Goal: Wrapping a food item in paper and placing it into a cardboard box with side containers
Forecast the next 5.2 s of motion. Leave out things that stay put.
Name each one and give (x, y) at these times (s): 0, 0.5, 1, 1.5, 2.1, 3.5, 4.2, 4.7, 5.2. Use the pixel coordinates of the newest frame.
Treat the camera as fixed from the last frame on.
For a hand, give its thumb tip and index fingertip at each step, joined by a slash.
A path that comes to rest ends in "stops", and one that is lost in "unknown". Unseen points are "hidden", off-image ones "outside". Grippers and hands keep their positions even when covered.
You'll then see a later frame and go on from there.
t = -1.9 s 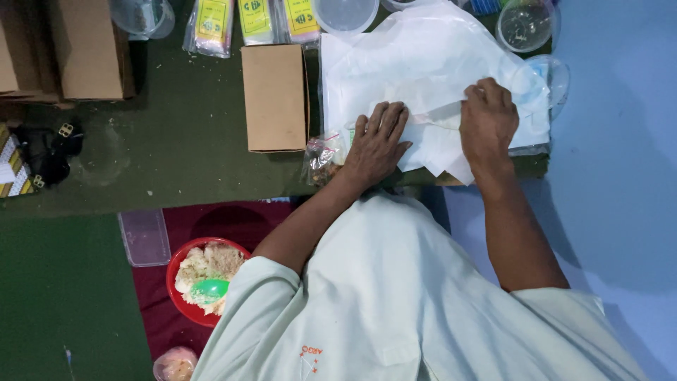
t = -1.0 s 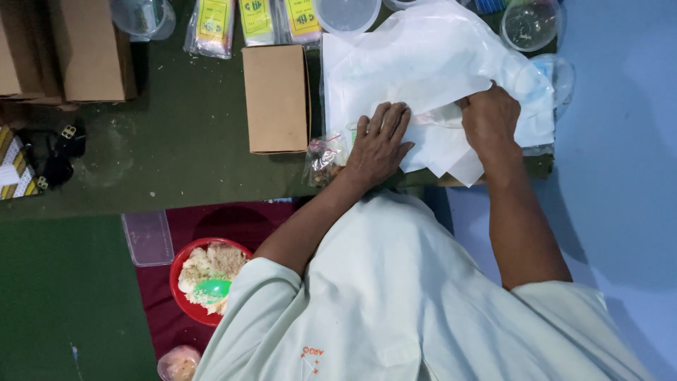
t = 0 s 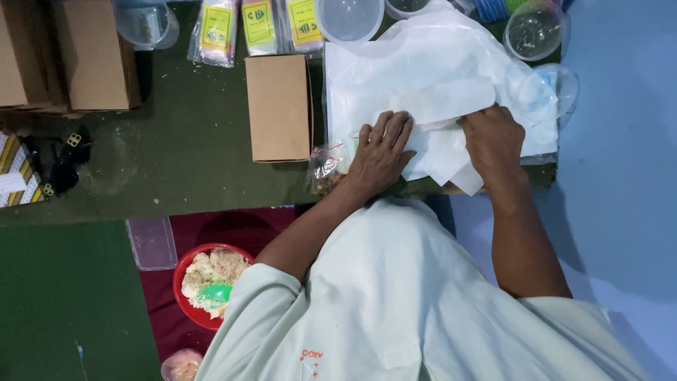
white paper-wrapped food parcel: (431, 114) (431, 115) (432, 116) (433, 117) (430, 117) (426, 115) (411, 110) stops
right hand: (461, 124)/(469, 124) (477, 117)/(495, 118) (486, 115)/(491, 120) (490, 121)/(494, 122) (473, 115)/(490, 106) (464, 105)/(474, 94) (405, 100)/(406, 93) (409, 91)/(402, 99) (416, 97)/(407, 92)

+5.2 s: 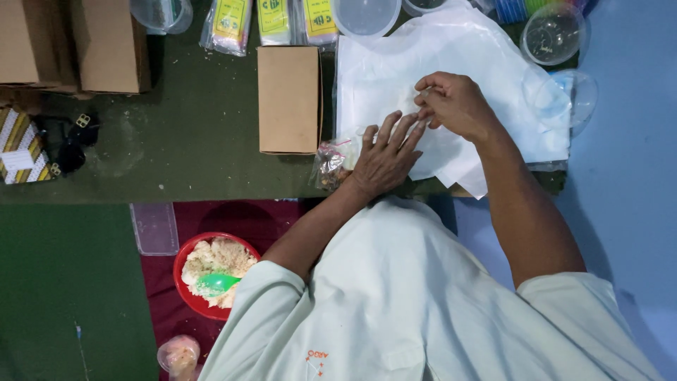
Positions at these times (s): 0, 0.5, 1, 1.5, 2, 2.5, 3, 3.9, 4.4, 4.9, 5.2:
white paper-wrapped food parcel: (421, 108) (422, 109) (423, 108) (413, 105) (409, 106) (404, 106) (402, 108) (406, 111) (419, 115) stops
left hand: (421, 148)/(424, 123) (419, 147)/(414, 135) (417, 145)/(411, 134) (388, 105)/(383, 87) (382, 92)/(366, 78) (371, 103)/(360, 89) (369, 113)/(363, 103) (388, 103)/(380, 112) (419, 107)/(407, 121) (411, 104)/(399, 116) (419, 103)/(408, 120)
right hand: (427, 93)/(417, 89) (431, 98)/(426, 91) (411, 115)/(408, 87) (403, 122)/(404, 90) (405, 122)/(405, 97) (401, 126)/(400, 110) (404, 126)/(402, 113) (406, 126)/(406, 113) (436, 109)/(435, 93) (405, 123)/(415, 121) (409, 132)/(417, 121)

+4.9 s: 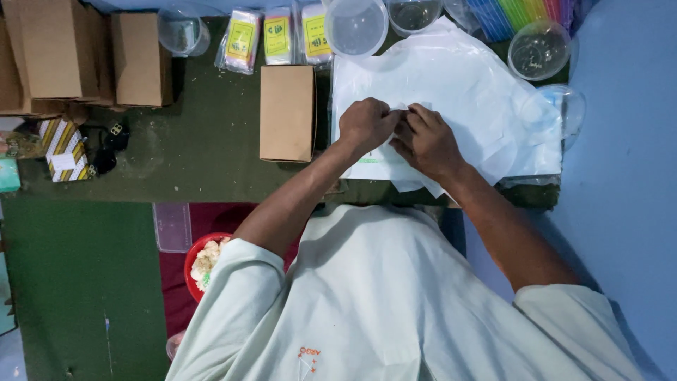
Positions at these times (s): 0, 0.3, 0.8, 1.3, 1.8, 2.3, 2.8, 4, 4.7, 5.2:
left hand: (397, 115)/(387, 126) (403, 114)/(394, 130) (413, 113)/(411, 137) (420, 155)/(413, 149) (411, 147)/(411, 140) (396, 134)/(394, 109) (400, 136)/(385, 109) (404, 154)/(402, 105) (403, 143)/(377, 108) (409, 147)/(378, 110)
right hand: (388, 132)/(397, 130) (395, 141)/(403, 131) (433, 112)/(438, 103) (404, 109)/(421, 111) (419, 106)/(423, 110) (414, 107)/(421, 111) (414, 119)/(421, 121) (410, 125)/(412, 108) (408, 129)/(405, 105) (399, 134)/(400, 106)

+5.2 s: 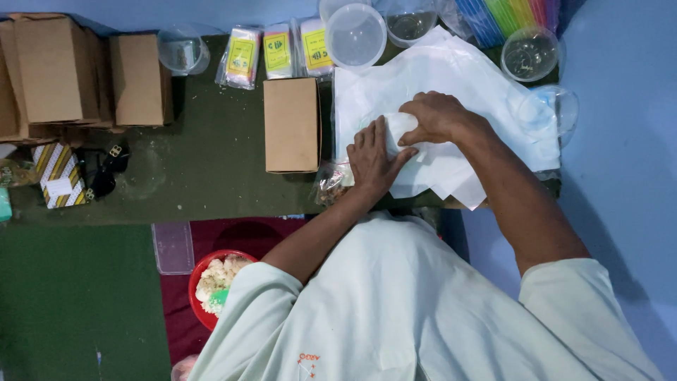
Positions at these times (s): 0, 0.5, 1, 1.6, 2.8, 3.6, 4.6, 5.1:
white paper-wrapped food parcel: (402, 133) (402, 135) (411, 142) (463, 89) (442, 90) (440, 86) (428, 84) (435, 90)
left hand: (414, 152)/(381, 118) (419, 158)/(380, 118) (422, 167)/(385, 123) (410, 177)/(399, 141) (390, 173)/(392, 150) (395, 187)/(393, 161) (373, 159)/(366, 142) (377, 123)/(354, 98)
right hand: (403, 140)/(401, 113) (400, 149)/(404, 116) (401, 153)/(407, 133) (461, 80)/(471, 74) (440, 158)/(467, 140) (420, 102)/(442, 68) (428, 112)/(432, 67) (428, 116)/(442, 67)

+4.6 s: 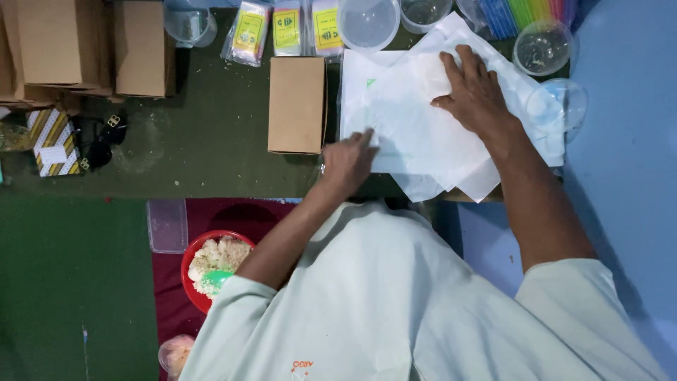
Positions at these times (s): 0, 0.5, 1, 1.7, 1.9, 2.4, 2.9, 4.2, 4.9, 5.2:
white paper-wrapped food parcel: (438, 74) (445, 80) (441, 78) (407, 93) (405, 91) (403, 91) (423, 82) (454, 75) stops
white wrapping paper sheet: (436, 108) (437, 110) (448, 113) (427, 122) (424, 121) stops
left hand: (377, 147)/(372, 130) (383, 112)/(362, 85) (370, 103)/(361, 101) (365, 155)/(358, 154) (359, 152)/(353, 152) (370, 155)/(361, 131) (395, 163)/(379, 124) (354, 172)/(343, 142) (290, 180)/(282, 176) (231, 169)/(230, 165)
right hand: (436, 103)/(444, 57) (436, 107)/(454, 57) (426, 142)/(447, 112) (429, 152)/(428, 120) (428, 149)/(426, 117) (415, 130)/(427, 98) (406, 98)/(436, 59) (427, 143)/(436, 117) (350, 162)/(347, 140) (369, 151)/(366, 141)

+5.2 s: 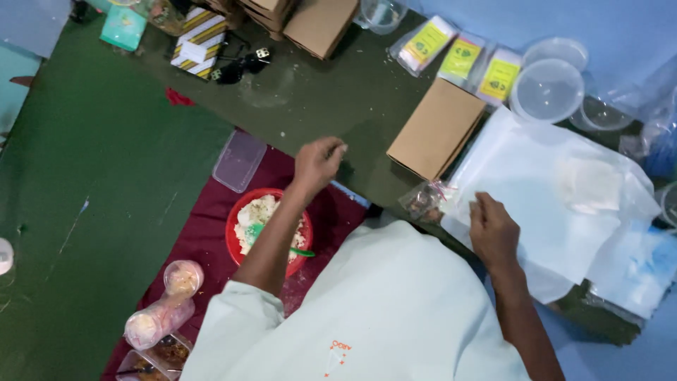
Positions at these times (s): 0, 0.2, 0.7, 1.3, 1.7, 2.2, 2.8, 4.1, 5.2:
brown cardboard box: (322, 21) (322, 21) (322, 21) (322, 21) (322, 21) (322, 21) (328, 4) (340, 98) (331, 84)
left hand: (344, 151)/(344, 147) (327, 106)/(325, 100) (287, 9)/outside outside outside outside (341, 61)/(333, 35) (362, 133)/(344, 126) (358, 121)/(305, 79)
right hand: (474, 205)/(477, 194) (478, 201)/(481, 194) (480, 203)/(479, 195) (480, 203)/(478, 196) (480, 205)/(478, 197) (478, 202)/(477, 196) (476, 200)/(476, 196) (475, 200)/(478, 194) (487, 217)/(488, 210)

